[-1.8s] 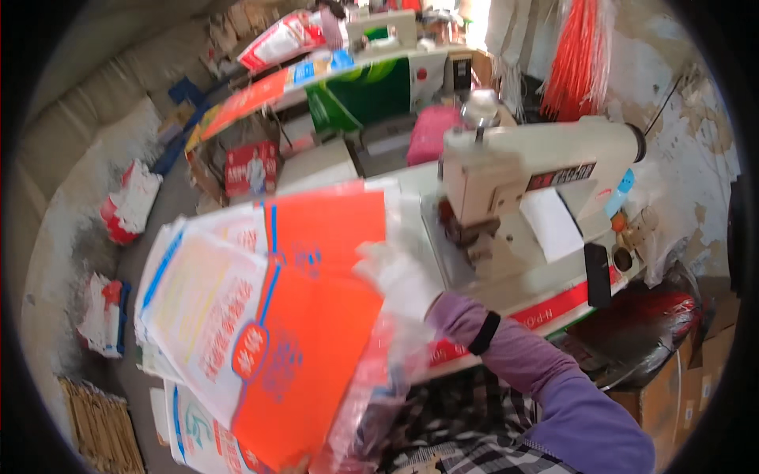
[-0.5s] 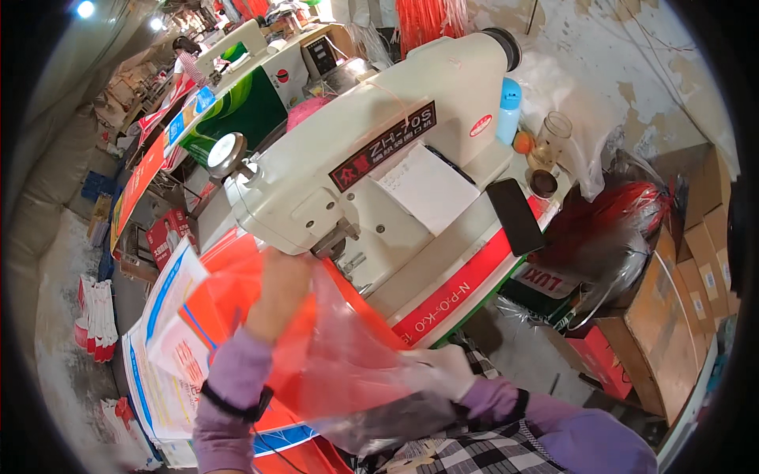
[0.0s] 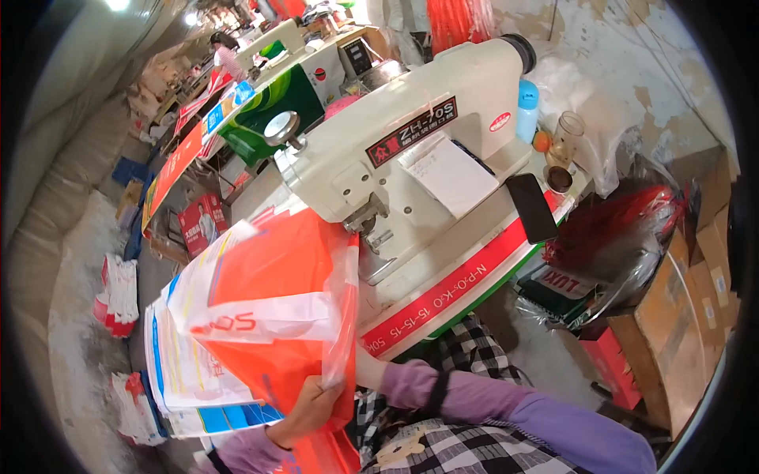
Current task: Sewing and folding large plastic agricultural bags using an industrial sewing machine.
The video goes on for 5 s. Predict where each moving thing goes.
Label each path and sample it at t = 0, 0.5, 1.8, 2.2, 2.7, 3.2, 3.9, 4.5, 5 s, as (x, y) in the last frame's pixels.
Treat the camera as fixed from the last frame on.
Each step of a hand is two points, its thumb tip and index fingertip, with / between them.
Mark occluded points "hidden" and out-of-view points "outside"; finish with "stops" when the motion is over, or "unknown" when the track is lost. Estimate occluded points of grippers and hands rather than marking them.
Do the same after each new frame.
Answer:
orange and white fertilizer bag: (261, 326) (299, 316) (267, 319) (292, 311) (284, 286) (225, 265) (249, 333) (261, 331) (270, 327)
left hand: (332, 386)/(335, 380) (395, 375)/(388, 372) (402, 429)/(385, 424) (293, 310)/(291, 306) (226, 309)/(213, 272) (103, 297)/(102, 293) (334, 273)/(328, 262) (372, 295)/(375, 271) (371, 426)/(365, 393)
right hand: (351, 310)/(346, 299) (394, 386)/(381, 353) (386, 322)/(389, 293) (396, 329)/(390, 287) (366, 285)/(368, 250) (338, 345)/(341, 334) (406, 389)/(424, 396) (409, 390)/(428, 397) (429, 363)/(440, 366)

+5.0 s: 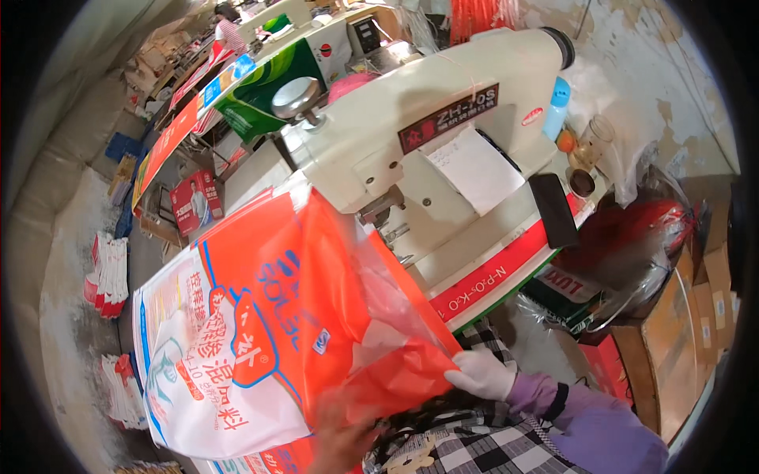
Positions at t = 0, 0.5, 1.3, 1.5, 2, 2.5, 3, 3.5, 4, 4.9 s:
orange and white fertilizer bag: (273, 338) (224, 275) (188, 384) (191, 384) (184, 431) outside outside (247, 468) stops
orange and white fertilizer bag: (256, 391) (256, 391) (256, 391) (256, 391) (256, 391) (256, 391) (256, 391) (206, 343) (203, 350) (190, 337)
left hand: (375, 431)/(372, 399) (233, 370)/(230, 344) (264, 317)/(240, 308) (264, 360)/(248, 349) outside outside (356, 371)/(316, 355) (312, 323)/(320, 321) (324, 338)/(307, 319) (340, 361)/(346, 359)
right hand: (440, 368)/(450, 370) (327, 355)/(323, 354) (318, 357)/(319, 354) (315, 382)/(297, 367) (302, 351)/(283, 342) (335, 395)/(324, 394) (359, 432)/(356, 435) (324, 321)/(334, 321) (333, 352)/(336, 349) (406, 361)/(393, 347)

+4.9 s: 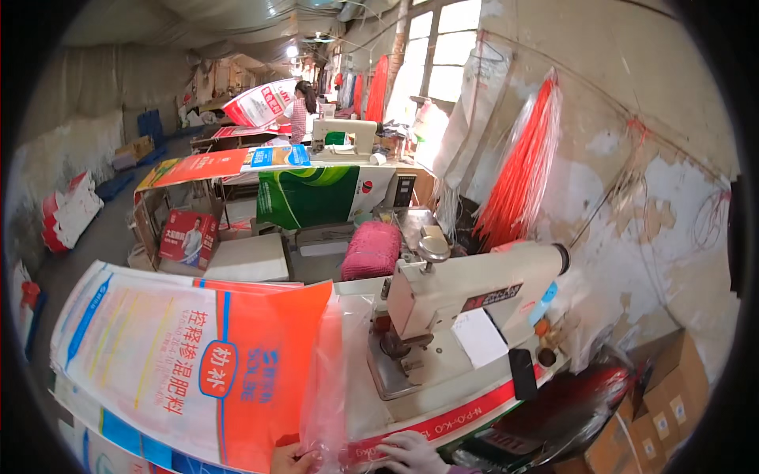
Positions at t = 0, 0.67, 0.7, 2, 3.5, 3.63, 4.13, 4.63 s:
orange and white fertilizer bag: (208, 367) (216, 368) (216, 368) (213, 369) (211, 368) (199, 383) (197, 410) (183, 430)
left hand: (318, 454)/(321, 454) (319, 455)/(313, 467) (319, 456)/(313, 467) (321, 455)/(313, 468) (292, 456)/(284, 467) outside outside outside
right hand: (386, 465)/(379, 452) (418, 445)/(408, 430) (418, 445)/(408, 430) (418, 446)/(408, 430) outside/(304, 466) outside/(294, 471) (343, 401)/(340, 390) (293, 462)/(289, 453)

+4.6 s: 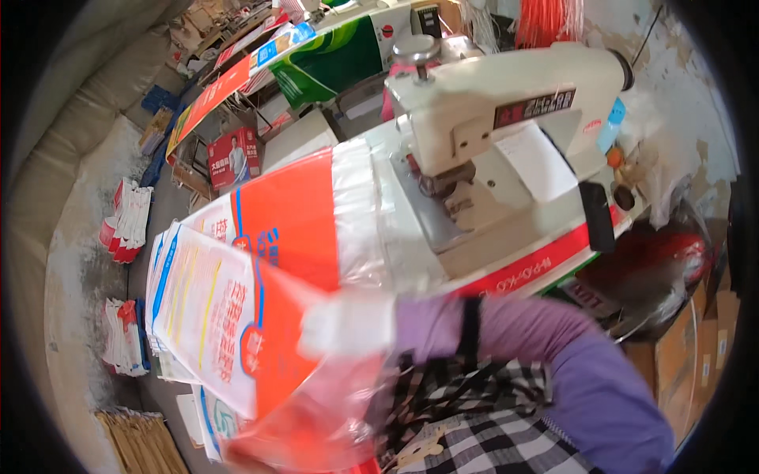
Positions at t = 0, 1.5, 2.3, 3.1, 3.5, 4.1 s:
orange and white fertilizer bag: (255, 344) (277, 290) (277, 293) (360, 300) (377, 295) (318, 265)
left hand: (229, 434)/(220, 423) (349, 218)/(355, 209) (349, 218)/(355, 209) (376, 203)/(391, 200) (387, 202)/(404, 196) (389, 365)/(372, 373)
right hand: (328, 355)/(323, 345) (452, 317)/(439, 316) (451, 323)/(440, 313) (494, 362)/(484, 341) (493, 365)/(482, 350) (406, 292)/(396, 278)

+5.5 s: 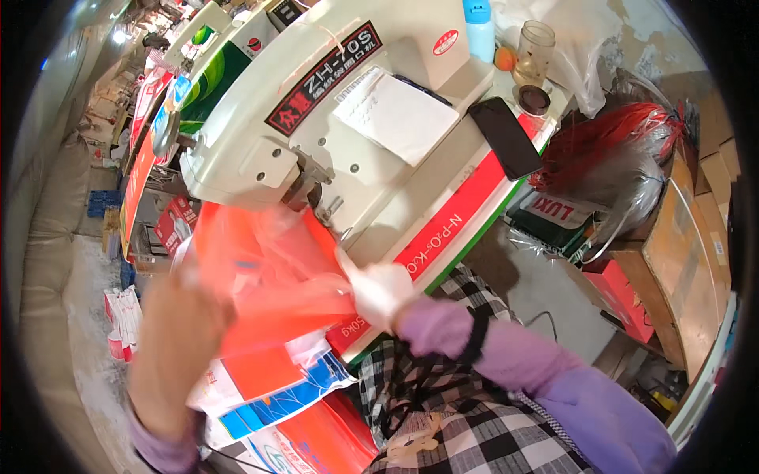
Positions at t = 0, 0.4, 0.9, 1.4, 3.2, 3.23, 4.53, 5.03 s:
orange and white fertilizer bag: (267, 284) (241, 300) (249, 308) (256, 297) (237, 332) (236, 331) (258, 323) (213, 286)
left hand: (294, 302)/(306, 264) (369, 395)/(367, 361) (325, 355)/(329, 351) (195, 310)/(181, 258) (343, 274)/(337, 250) (345, 280)/(343, 258) (317, 412)/(277, 392) (232, 372)/(226, 351)
right hand: (359, 287)/(346, 246) (357, 296)/(346, 254) (375, 339)/(372, 287) (335, 263)/(328, 224) (386, 377)/(396, 374) (388, 373)/(398, 372) (417, 341)/(425, 332) (294, 297)/(302, 300)

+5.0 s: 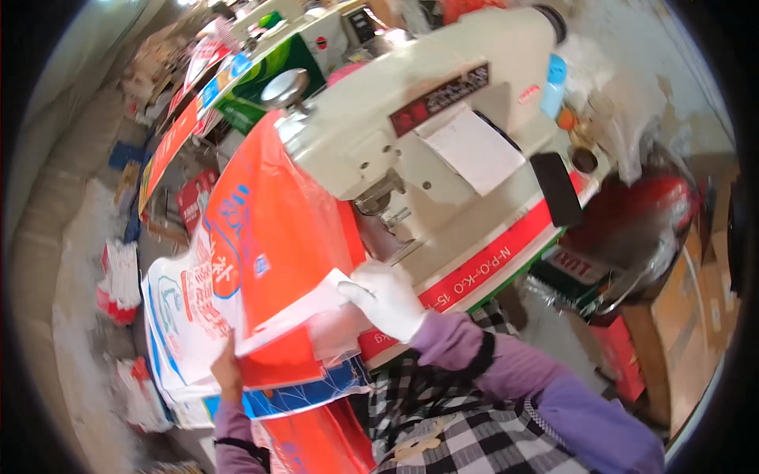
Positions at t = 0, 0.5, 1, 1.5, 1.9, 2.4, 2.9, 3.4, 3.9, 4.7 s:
orange and white fertilizer bag: (243, 267) (249, 346) (246, 354) (242, 367) (243, 362) (242, 361) (250, 355) stops
left hand: (230, 359)/(230, 336) (292, 433)/(281, 418) (332, 432)/(339, 423) (279, 468)/(284, 460) (275, 470)/(281, 463) (283, 467)/(288, 458) outside (322, 371)/(319, 362) (321, 362)/(321, 358) (314, 369)/(307, 361)
right hand: (348, 296)/(352, 301) (310, 398)/(302, 394) (330, 273)/(326, 263) (341, 348)/(326, 353) (348, 329)/(331, 324) (326, 318)/(318, 310) (350, 349)/(345, 345) (376, 357)/(368, 356) (349, 366)/(342, 366) (360, 360)/(350, 361)

